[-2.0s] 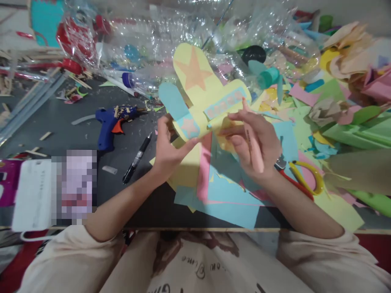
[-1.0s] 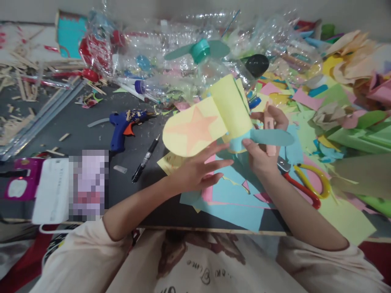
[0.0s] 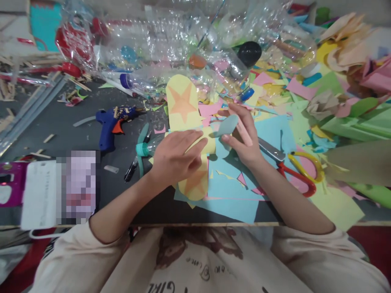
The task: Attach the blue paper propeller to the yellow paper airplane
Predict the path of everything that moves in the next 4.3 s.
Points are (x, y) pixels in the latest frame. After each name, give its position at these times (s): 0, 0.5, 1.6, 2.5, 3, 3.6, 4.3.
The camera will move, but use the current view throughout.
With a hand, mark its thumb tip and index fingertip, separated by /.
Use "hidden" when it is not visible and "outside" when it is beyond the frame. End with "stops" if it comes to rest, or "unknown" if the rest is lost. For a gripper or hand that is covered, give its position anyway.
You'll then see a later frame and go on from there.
pink marker pen: (241, 127) (240, 128) (246, 151) (261, 149) (248, 153) (261, 150) (249, 154)
left hand: (194, 153)/(207, 145) (190, 149)/(205, 141) (192, 141)/(198, 139) stops
right hand: (221, 138)/(224, 106) (221, 135)/(229, 105) (224, 146)/(217, 147) (233, 142)/(230, 146) (225, 148)/(219, 148) (234, 143)/(232, 143) (227, 149)/(223, 145)

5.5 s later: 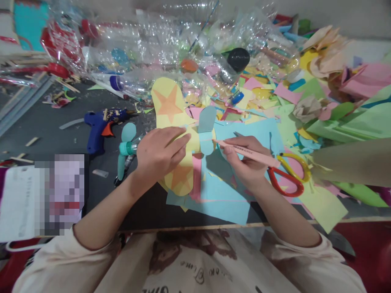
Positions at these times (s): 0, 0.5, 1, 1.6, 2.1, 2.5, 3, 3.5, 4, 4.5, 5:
pink marker pen: (247, 153) (236, 161) (235, 164) (239, 149) (236, 157) (242, 151) (243, 152) (245, 158) (233, 159) (232, 158) (242, 162)
right hand: (224, 147)/(220, 147) (216, 155)/(212, 158) (215, 159)/(210, 161) (218, 145)/(216, 142) (214, 153)/(209, 159) (222, 146)/(219, 142) (221, 147)/(217, 149) (219, 151)/(219, 160) (215, 153)/(210, 153) (213, 153)/(206, 154) (220, 151)/(216, 161)

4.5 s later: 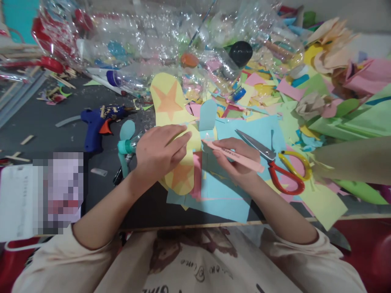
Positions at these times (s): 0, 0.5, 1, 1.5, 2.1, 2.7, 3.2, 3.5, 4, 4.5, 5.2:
pink marker pen: (234, 156) (243, 160) (255, 158) (243, 146) (243, 147) (244, 147) (243, 148) (244, 149) (239, 151) stops
right hand: (214, 151)/(207, 152) (221, 149)/(217, 159) (228, 148)/(223, 153) (221, 141)/(216, 142) (221, 141)/(216, 143) (222, 142)/(218, 144) (220, 142)/(217, 143) (221, 144)/(218, 144) (215, 148)/(211, 146) stops

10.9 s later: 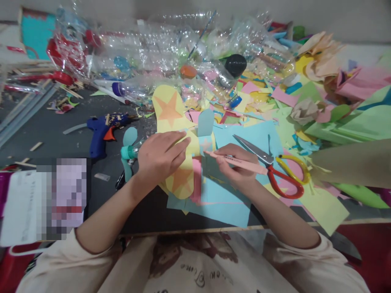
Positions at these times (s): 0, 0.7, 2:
pink marker pen: (237, 162) (240, 159) (261, 152)
right hand: (218, 155)/(212, 160) (219, 152)/(214, 157) (246, 145)/(241, 135)

